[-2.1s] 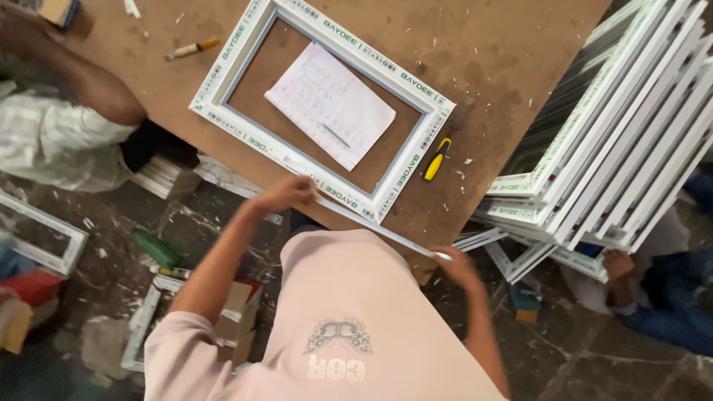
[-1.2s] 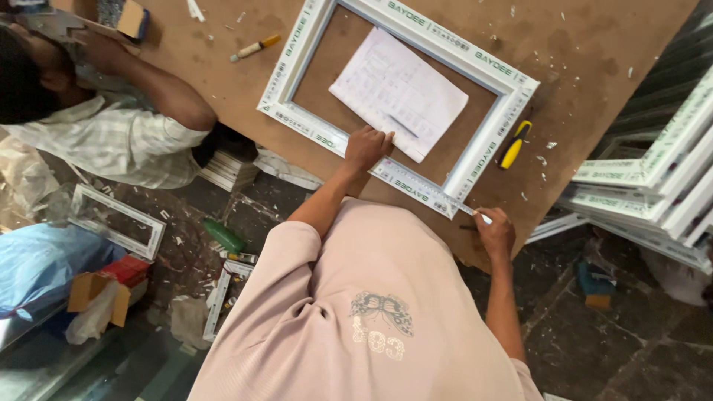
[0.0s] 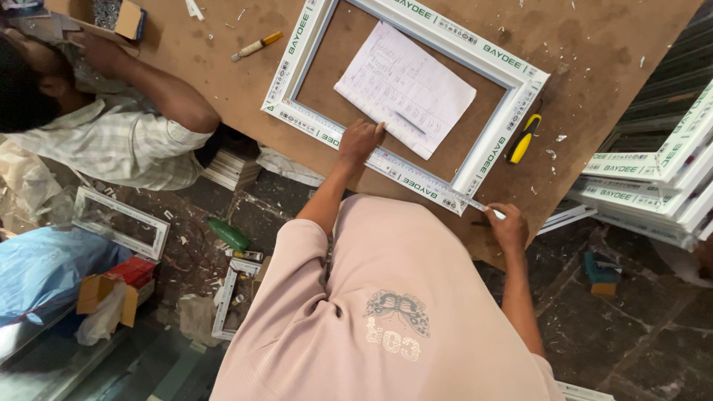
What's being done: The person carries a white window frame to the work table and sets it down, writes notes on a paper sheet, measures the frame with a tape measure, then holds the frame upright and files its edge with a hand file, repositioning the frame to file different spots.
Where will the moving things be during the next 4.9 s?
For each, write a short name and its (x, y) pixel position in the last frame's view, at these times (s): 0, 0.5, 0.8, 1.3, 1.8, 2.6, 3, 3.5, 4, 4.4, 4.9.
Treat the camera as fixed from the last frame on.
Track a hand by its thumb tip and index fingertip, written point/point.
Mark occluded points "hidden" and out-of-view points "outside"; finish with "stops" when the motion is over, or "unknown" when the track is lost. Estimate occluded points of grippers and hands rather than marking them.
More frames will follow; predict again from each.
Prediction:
blue and white tape measure: (499, 214) (497, 214) (498, 218) (481, 206) stops
left hand: (386, 126)/(388, 119) (386, 122)/(383, 124) (389, 129)/(386, 127) (388, 119)/(371, 133) stops
right hand: (483, 204)/(488, 202) (481, 203)/(486, 201) (480, 203)/(485, 202) (467, 192)/(470, 194) stops

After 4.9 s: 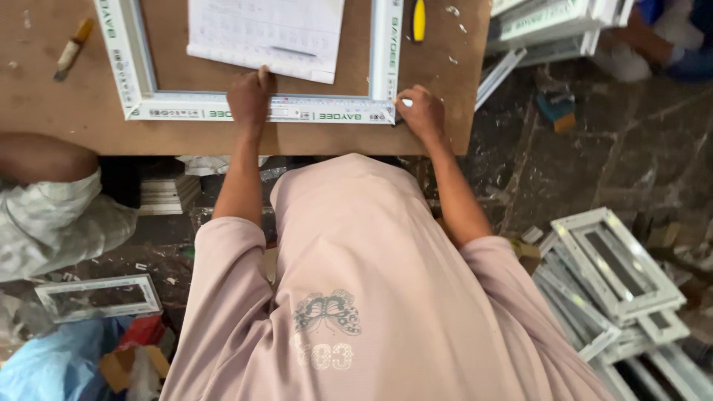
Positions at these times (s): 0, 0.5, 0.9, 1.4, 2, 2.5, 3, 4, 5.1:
blue and white tape measure: (407, 102) (322, 106) (302, 86) stops
slim grey-blue pen: (292, 50) (292, 50) (287, 49) (313, 60) (332, 23) (289, 24) (289, 13) (284, 18) (286, 21)
handwritten paper sheet: (265, 31) (265, 31) (265, 31) (254, 17) (246, 3) stops
left hand: (269, 52)/(262, 75) (311, 77)/(306, 86) (254, 59)/(255, 69) (217, 51)/(191, 48) (205, 36)/(165, 9) (210, 24)/(179, 8) (226, 20)/outside stops
right hand: (389, 94)/(394, 89) (305, 77)/(311, 66) (292, 60)/(300, 52) (305, 58)/(313, 57) (305, 25)/(296, 20) (269, 29)/(263, 22) (269, 22)/(266, 15) stops

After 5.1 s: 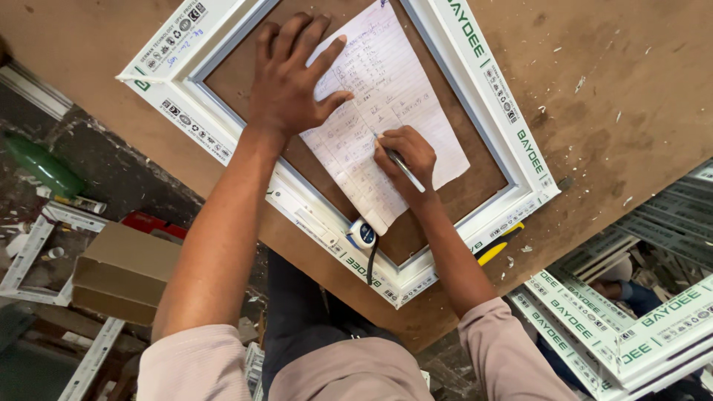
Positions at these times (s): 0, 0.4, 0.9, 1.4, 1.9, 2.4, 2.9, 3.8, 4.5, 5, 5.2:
left hand: (347, 97)/(338, 43) (346, 98)/(336, 43) (338, 87)/(335, 43) stops

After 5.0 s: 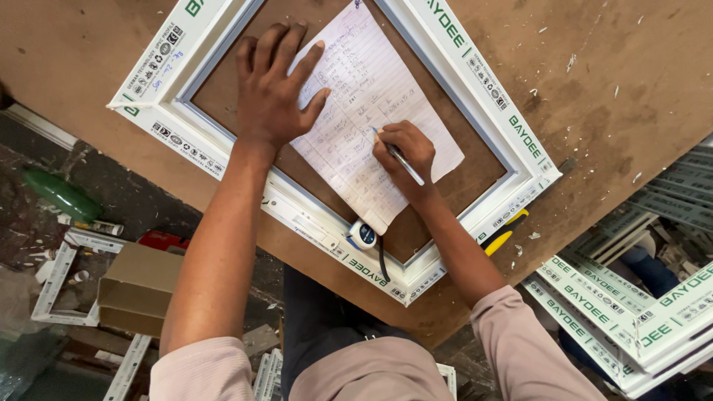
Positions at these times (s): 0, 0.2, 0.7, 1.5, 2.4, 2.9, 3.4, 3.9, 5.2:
blue and white tape measure: (362, 235) (362, 235) (362, 235) (365, 236) (380, 299) (412, 338) (478, 350) (461, 327) (461, 334)
slim grey-blue pen: (400, 158) (401, 158) (414, 153) (404, 136) stops
left hand: (322, 93)/(316, 49) (322, 93)/(316, 50) (322, 93)/(315, 51) (323, 85)/(320, 45) (385, 260)/(378, 248) (356, 277)/(358, 277) (285, 155)/(270, 133) (358, 180)/(332, 191) (352, 178)/(320, 192)
right hand: (377, 138)/(383, 138) (379, 138)/(383, 137) (390, 132)/(395, 127) (359, 240)/(379, 234) (390, 284)/(376, 281) (395, 315)/(401, 327) (447, 309)/(451, 300) (437, 295)/(440, 288) (438, 307)/(441, 302)

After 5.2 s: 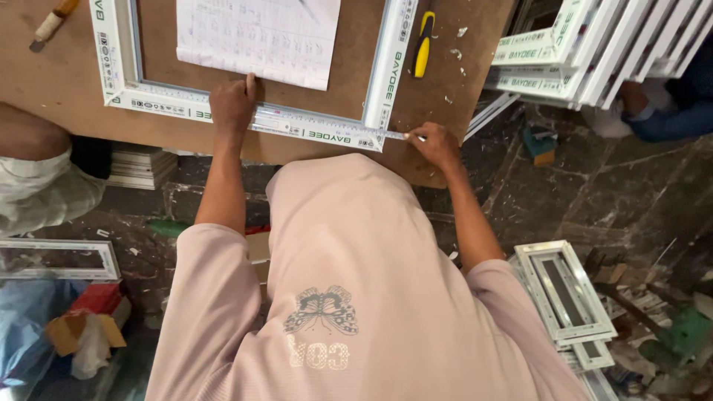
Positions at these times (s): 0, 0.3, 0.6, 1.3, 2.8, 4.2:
blue and white tape measure: (421, 138) (417, 137) (412, 135) (408, 134) (368, 206) (360, 202)
left hand: (257, 60)/(249, 87) (258, 62)/(249, 90) (259, 62)/(250, 88) (259, 62)/(250, 88) (410, 115)/(390, 110) outside/(413, 13)
right hand: (396, 130)/(404, 128) (393, 129)/(404, 130) (387, 127)/(398, 128) (385, 128)/(397, 128) (364, 180)/(356, 182) (357, 184)/(351, 187)

